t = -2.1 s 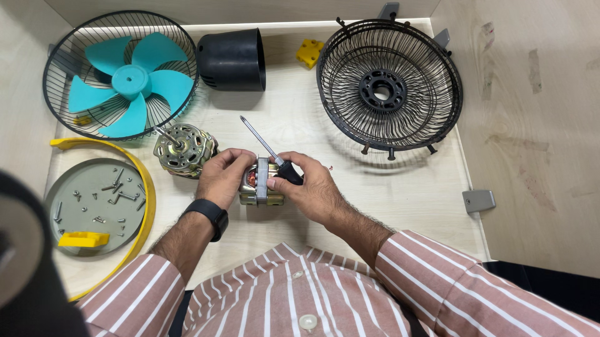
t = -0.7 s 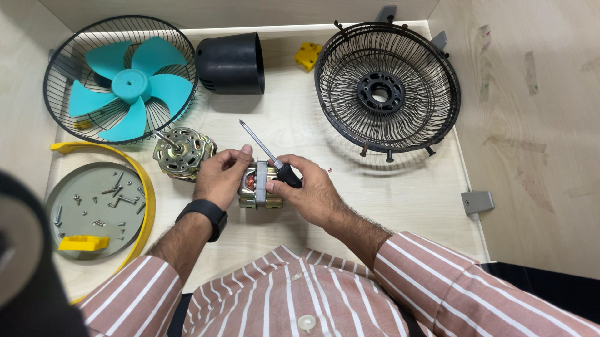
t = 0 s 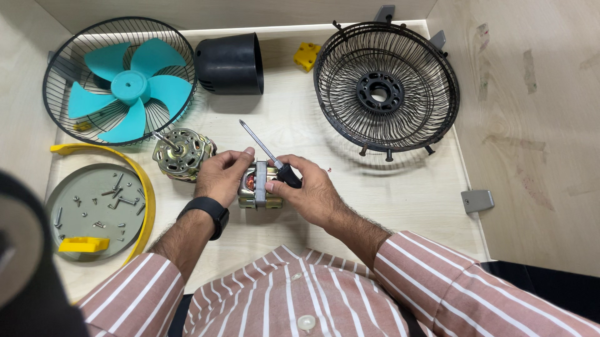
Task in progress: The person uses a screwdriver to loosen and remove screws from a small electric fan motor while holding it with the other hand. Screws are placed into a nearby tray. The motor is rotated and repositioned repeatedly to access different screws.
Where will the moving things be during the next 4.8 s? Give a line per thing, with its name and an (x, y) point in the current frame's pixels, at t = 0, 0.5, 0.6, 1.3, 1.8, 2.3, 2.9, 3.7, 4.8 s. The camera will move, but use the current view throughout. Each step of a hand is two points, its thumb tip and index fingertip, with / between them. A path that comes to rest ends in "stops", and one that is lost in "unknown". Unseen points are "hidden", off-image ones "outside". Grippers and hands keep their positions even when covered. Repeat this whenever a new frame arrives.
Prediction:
black-handled screwdriver: (277, 163) (278, 164) (278, 163) (276, 164) (275, 164) (277, 161) (280, 161) (288, 160) (303, 152)
left hand: (250, 150)/(253, 164) (248, 148)/(248, 168) (243, 150)/(243, 168) (144, 191)/(136, 183) (115, 222)/(114, 213) (212, 171)/(205, 158) (270, 178)/(246, 165) (270, 176)/(258, 169) (271, 176)/(261, 157)
right hand: (267, 185)/(272, 168) (268, 186)/(273, 167) (267, 186)/(272, 167) (266, 186)/(270, 168) (266, 185)/(270, 169) (266, 183)/(270, 165) (273, 181)/(273, 165) (278, 173)/(281, 172) (293, 163)/(294, 169)

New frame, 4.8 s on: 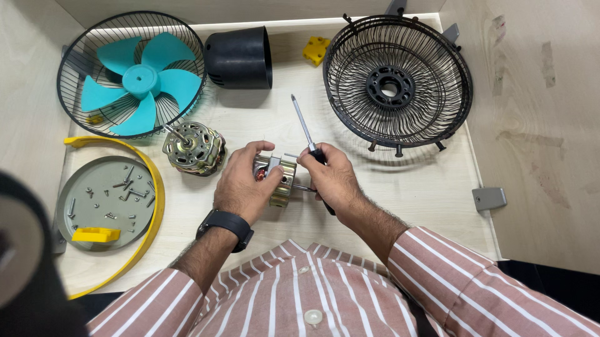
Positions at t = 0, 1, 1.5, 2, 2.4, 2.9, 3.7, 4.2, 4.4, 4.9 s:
small brass and steel fan motor with copper coils: (275, 180) (267, 181) (266, 182) (267, 182) (267, 182) (271, 180) (273, 174) (276, 172) (279, 165) (285, 154)
black-handled screwdriver: (311, 146) (279, 159) (279, 162) (280, 163) (280, 162) (281, 161) (285, 158) (289, 155) (298, 147) (329, 167)
left hand: (280, 170)/(269, 151) (248, 164)/(243, 160) (136, 196)/(130, 190) (141, 217)/(136, 215) (163, 190)/(161, 183) (278, 204)/(264, 153) (263, 197)/(263, 179) (264, 196)/(262, 190) (264, 187)/(261, 178) (270, 172)/(266, 168)
right hand: (301, 157)/(302, 163) (266, 184)/(281, 174) (267, 191)/(279, 176) (268, 190)/(280, 176) (268, 190)/(281, 173) (270, 187)/(283, 164) (274, 183)/(288, 161) (279, 179)/(291, 155) (294, 171)/(299, 147) (332, 180)/(331, 164)

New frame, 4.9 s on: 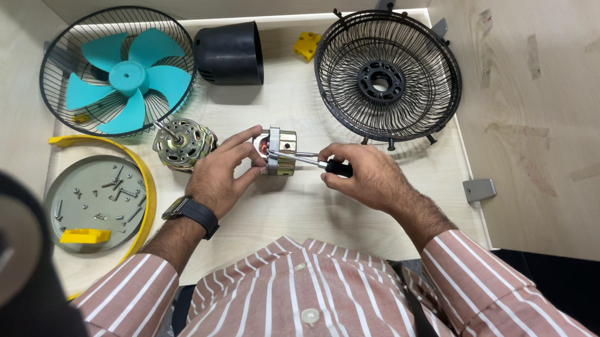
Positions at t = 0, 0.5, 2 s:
left hand: (261, 170)/(257, 166) (248, 170)/(245, 166) (262, 169)/(248, 165)
right hand: (324, 178)/(323, 161) (326, 169)/(335, 165) (314, 173)/(329, 167)

